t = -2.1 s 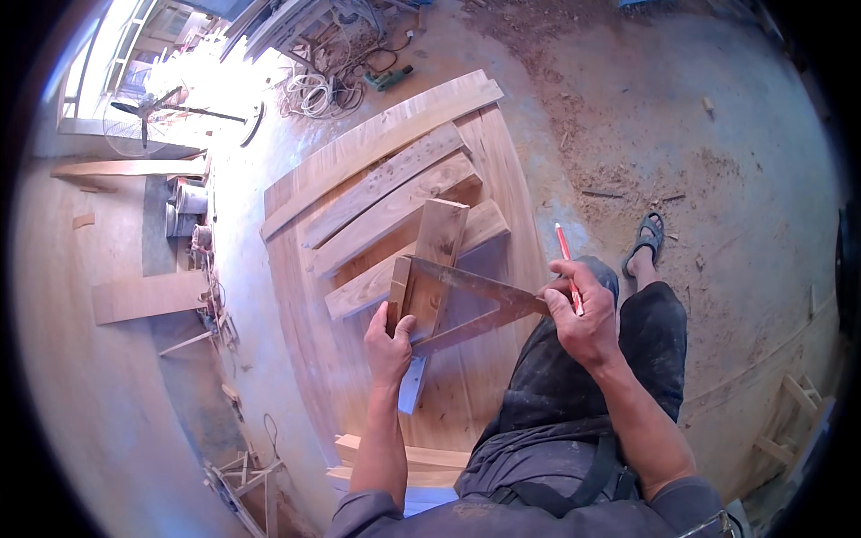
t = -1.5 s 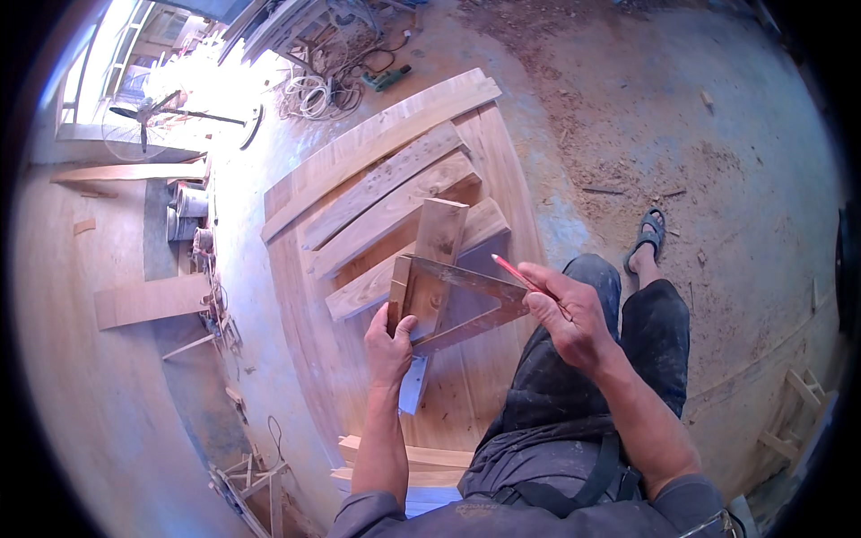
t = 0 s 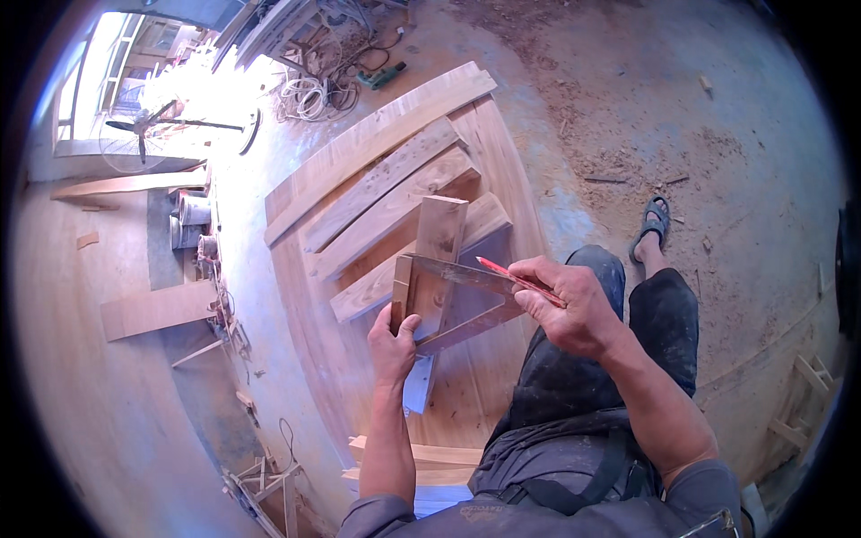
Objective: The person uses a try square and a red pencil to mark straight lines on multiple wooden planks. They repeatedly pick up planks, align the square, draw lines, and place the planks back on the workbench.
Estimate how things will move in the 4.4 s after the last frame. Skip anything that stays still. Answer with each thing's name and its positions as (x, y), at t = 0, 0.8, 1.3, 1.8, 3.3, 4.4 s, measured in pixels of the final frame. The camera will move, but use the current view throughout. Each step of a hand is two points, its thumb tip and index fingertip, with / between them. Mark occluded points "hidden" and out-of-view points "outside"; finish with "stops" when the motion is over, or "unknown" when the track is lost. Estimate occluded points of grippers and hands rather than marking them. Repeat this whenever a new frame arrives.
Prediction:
triangular try square: (451, 296) (447, 294) (447, 296) (450, 298) (448, 276) (473, 300)
red pencil: (519, 281) (456, 254) (488, 271) (511, 275) (492, 244) (540, 253)
left hand: (415, 317)/(405, 306) (416, 317)/(405, 304) (415, 317)/(404, 307) (414, 319)/(404, 310) (415, 299)/(403, 292) (404, 325)/(390, 312)
right hand: (521, 297)/(512, 277) (474, 267)/(459, 255) (513, 298)/(512, 292) (534, 306)/(524, 282) (519, 269)/(503, 247) (538, 297)/(534, 280)

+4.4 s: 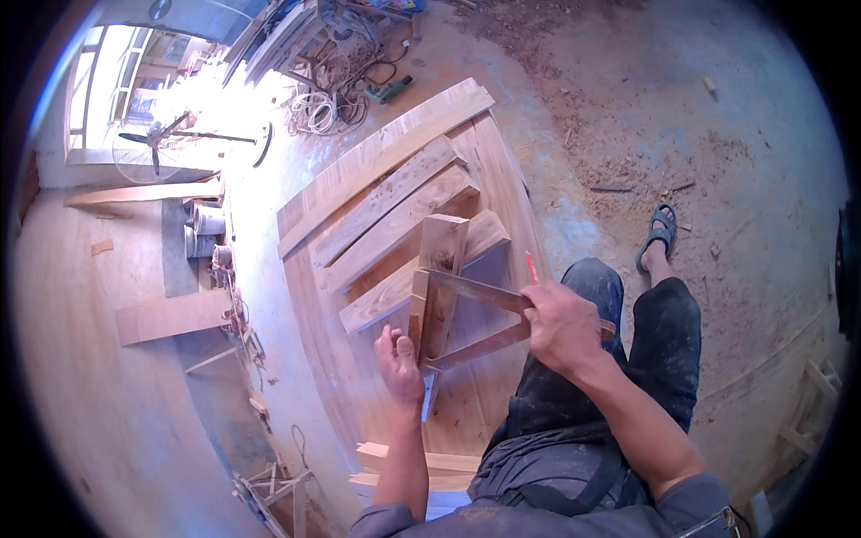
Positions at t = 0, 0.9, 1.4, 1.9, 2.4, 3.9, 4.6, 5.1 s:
triangular try square: (468, 315) (607, 268) (624, 251) (618, 271) (567, 296) (504, 327) (525, 301) (536, 296)
red pencil: (533, 269) (682, 295) (701, 297) (692, 314) (641, 293) (561, 267) (595, 256) (614, 232)
knotty wooden plank: (435, 303) (383, 219) stops
wooden plank with tenon: (397, 286) (397, 286) (397, 286) (426, 332) (435, 336) (459, 299) (449, 280) (444, 289)
left hand: (406, 337)/(393, 325) (360, 255)/(348, 219) (446, 303)/(434, 285) (472, 331)/(470, 314) (475, 375)/(450, 342) (494, 338)/(468, 319) (492, 308)/(468, 294) (506, 320)/(480, 307)
right hand: (531, 312)/(527, 295) (676, 311)/(674, 294) (686, 298)/(683, 282) (680, 318)/(679, 303) (638, 315)/(639, 301) (557, 297)/(550, 271) (591, 276)/(584, 260) (613, 251)/(607, 237)

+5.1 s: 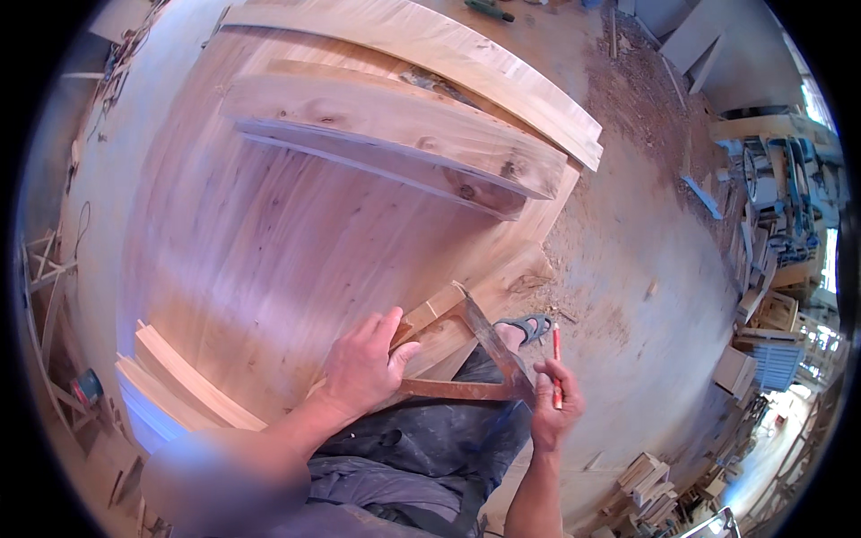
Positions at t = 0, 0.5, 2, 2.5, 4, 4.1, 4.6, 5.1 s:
triangular try square: (457, 352) (469, 345) (475, 340) (475, 342) (488, 326) (488, 328) (484, 325) (482, 381)
red pencil: (557, 366) (560, 344) (547, 342) (555, 365) (552, 326) (548, 319) (555, 320) (538, 416)
wooden plank with tenon: (437, 336) (438, 328) (449, 316) (449, 319) (461, 311) (461, 312) (461, 315) (458, 330)
left hand: (413, 350)/(396, 313) (429, 348)/(412, 308) (429, 354)/(409, 316) (428, 354)/(407, 318) (444, 337)/(424, 300) (444, 337)/(424, 300) (442, 329)/(422, 293) (442, 343)/(423, 306)
right hand: (543, 376)/(548, 363) (570, 358)/(567, 338) (545, 360)/(546, 339) (550, 375)/(555, 358) (549, 350)/(557, 326) (548, 343)/(555, 321) (548, 360)/(553, 339) (526, 413)/(522, 411)

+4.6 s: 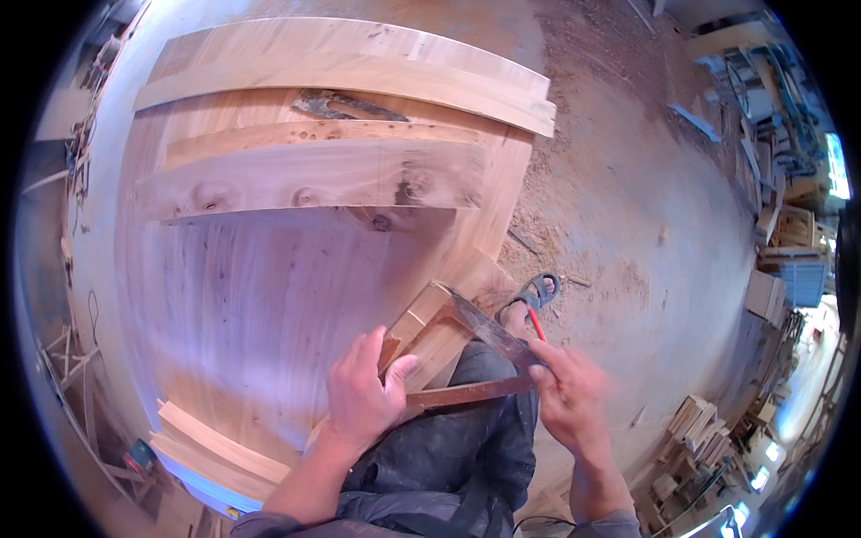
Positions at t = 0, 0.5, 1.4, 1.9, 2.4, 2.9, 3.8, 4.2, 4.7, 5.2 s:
triangular try square: (455, 350) (479, 394) (639, 490) (628, 478) (598, 446) (592, 447) (549, 387) (541, 387) (557, 399) (557, 407)
red pencil: (537, 327) (546, 418) (555, 464) hidden hidden hidden hidden hidden hidden hidden
wooden plank with tenon: (424, 347) (416, 362) (359, 399) (397, 418) (415, 374) (394, 410) (402, 382) (399, 380) (352, 333) (294, 240)
left hand: (413, 361)/(383, 329) (407, 383)/(382, 346) (362, 412)/(402, 353) (440, 487)/(452, 445) (422, 503)/(423, 497) (362, 415)/(373, 396) (374, 393)/(378, 372) (372, 393)/(374, 370) (328, 340)/(324, 326) (282, 233)/(279, 228)
right hand: (535, 373)/(537, 349) (532, 418)/(529, 415) (581, 483)/(570, 485) (568, 473)/(570, 455) (544, 445)/(551, 438) (545, 455)/(544, 445) (549, 408)/(541, 407) (556, 411)/(541, 406) (581, 421)/(564, 408) (572, 428)/(562, 419)

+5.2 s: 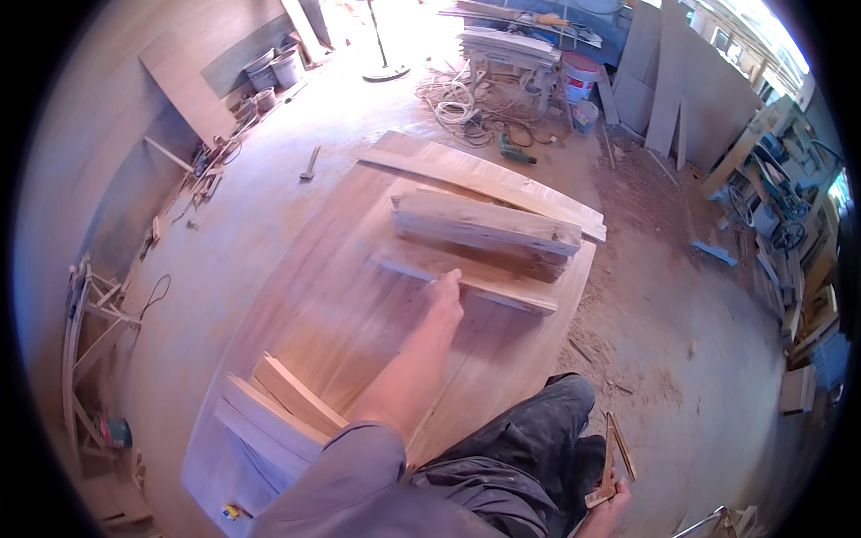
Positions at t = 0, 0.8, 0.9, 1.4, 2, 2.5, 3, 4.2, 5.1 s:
triangular try square: (613, 460) (626, 420) (632, 409) (624, 417) (633, 444) (625, 480) (638, 444) (572, 352) (555, 325)
red pencil: hidden hidden hidden hidden hidden hidden hidden (612, 390) (597, 367)
wooden plank with tenon: (464, 280) (478, 263) stops
smooth pale wooden plank: hidden (299, 445) (304, 440) (302, 444) (439, 328) (450, 327) (452, 323) (460, 317) (461, 314)
smooth pale wooden plank: hidden (289, 461) (296, 458) (294, 455) (443, 345) (459, 352) (459, 351) (458, 329) (456, 324)
left hand: (462, 271)/(454, 271) (315, 388)/(291, 379) (305, 393)/(273, 383) (293, 408)/(247, 416) (448, 376)/(470, 327) (435, 377)/(432, 341) (419, 364)/(413, 343) (441, 339)/(443, 301) (457, 286)/(450, 276)
right hand: (627, 478)/(617, 471) (642, 434)/(629, 427) (645, 426)/(631, 419) (640, 430)/(626, 423) (638, 467)/(631, 458) (630, 501)/(622, 493) (639, 473)/(633, 464) (588, 399)/(588, 389) (583, 389)/(581, 380)

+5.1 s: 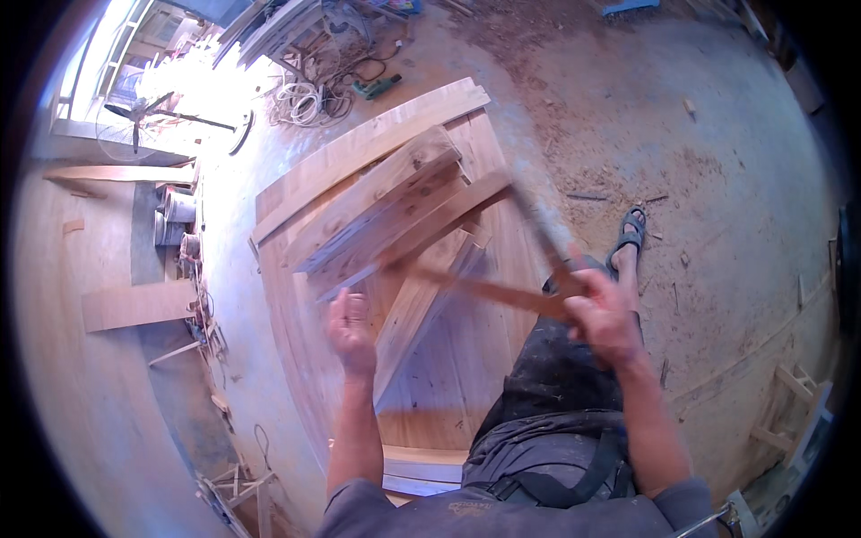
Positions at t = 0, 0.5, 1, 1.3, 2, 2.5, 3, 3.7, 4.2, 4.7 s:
triangular try square: (491, 256) (654, 235) (606, 222) (538, 265) (431, 323) (442, 330) (442, 334) (427, 323) stops
red pencil: (576, 258) (681, 305) (654, 280) (622, 292) (507, 324) (532, 317) (540, 277) (498, 269) (481, 280) (426, 300)
smooth pale wooden plank: (404, 316) (335, 307) (426, 346) (426, 347) (407, 327) (413, 330) (418, 335) (405, 326) (405, 335) (407, 336)
left hand: (375, 300)/(368, 291) (337, 323)/(305, 304) (382, 377)/(395, 373) (385, 372)/(406, 369) (398, 362)/(369, 347) (431, 346)/(388, 307) (441, 355)/(389, 331) (436, 347)/(383, 342) stops
right hand: (574, 300)/(569, 285) (682, 314)/(679, 307) (656, 308)/(652, 295) (613, 323)/(609, 306) (500, 350)/(497, 331) (526, 348)/(519, 328) (532, 317)/(526, 285) (498, 306)/(489, 280) (485, 315)/(479, 286) (431, 341)/(445, 290)

